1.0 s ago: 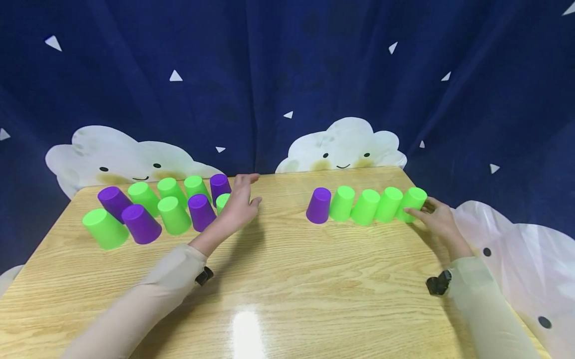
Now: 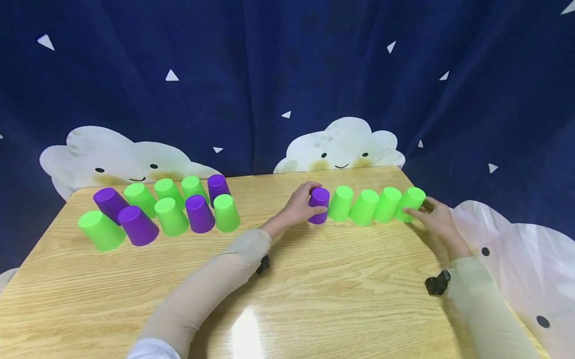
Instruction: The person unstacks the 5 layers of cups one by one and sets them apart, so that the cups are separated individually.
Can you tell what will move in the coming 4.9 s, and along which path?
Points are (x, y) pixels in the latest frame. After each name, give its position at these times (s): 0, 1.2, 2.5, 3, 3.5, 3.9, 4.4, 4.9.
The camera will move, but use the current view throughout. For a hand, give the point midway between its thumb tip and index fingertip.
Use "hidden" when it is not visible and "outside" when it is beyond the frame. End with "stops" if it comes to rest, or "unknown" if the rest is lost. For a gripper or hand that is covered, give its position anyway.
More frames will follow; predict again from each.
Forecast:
purple plastic cup: (318, 205) (292, 217) (120, 253) (97, 259) stops
left hand: (325, 196) (299, 207) (123, 238) (95, 243) (89, 240) (97, 222) (178, 201) (277, 198)

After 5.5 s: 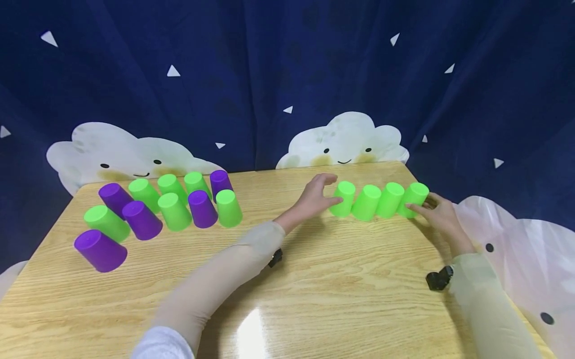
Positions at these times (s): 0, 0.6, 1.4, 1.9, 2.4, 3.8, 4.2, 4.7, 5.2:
green plastic cup: (342, 198) (343, 199) (319, 204) (273, 220) (205, 228) (137, 243) stops
left hand: (341, 188) (351, 189) (326, 194) (278, 209) (208, 217) (133, 226) (137, 214) (203, 199) (277, 188)

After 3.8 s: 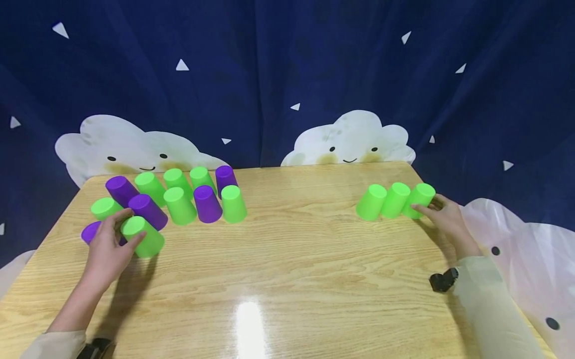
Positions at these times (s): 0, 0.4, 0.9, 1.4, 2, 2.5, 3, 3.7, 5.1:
green plastic cup: (371, 202) (371, 202) (371, 202) (371, 202) (371, 202) (372, 203) (371, 202) (358, 193) (237, 212)
left hand: (139, 219) (144, 207) (209, 194) (283, 185) (359, 187) (379, 190) (380, 192) (365, 183) (237, 202)

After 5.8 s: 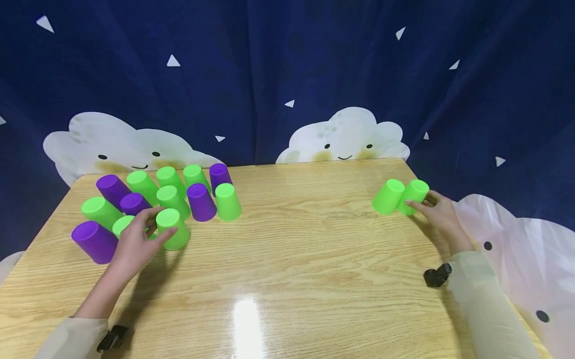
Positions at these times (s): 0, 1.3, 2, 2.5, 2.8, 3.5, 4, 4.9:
green plastic cup: (388, 196) (388, 196) (388, 196) (388, 196) (390, 198) (391, 198) (384, 197) (327, 212)
left hand: (173, 217) (212, 190) (343, 178) (395, 181) (402, 181) (401, 185) (392, 183) (333, 199)

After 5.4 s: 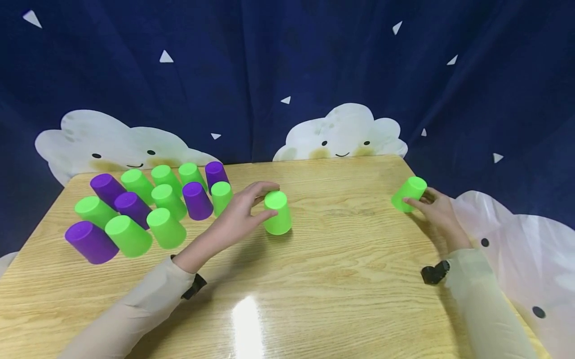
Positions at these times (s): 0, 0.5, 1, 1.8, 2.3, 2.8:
green plastic cup: (278, 213) (221, 216) (201, 225) stops
green plastic cup: (409, 194) (409, 194) (409, 194) (404, 192) (328, 178) (244, 207)
left hand: (280, 199) (222, 204) (201, 211) stops
right hand: (414, 192) (413, 192) (413, 192) (407, 190) (330, 177) (247, 207)

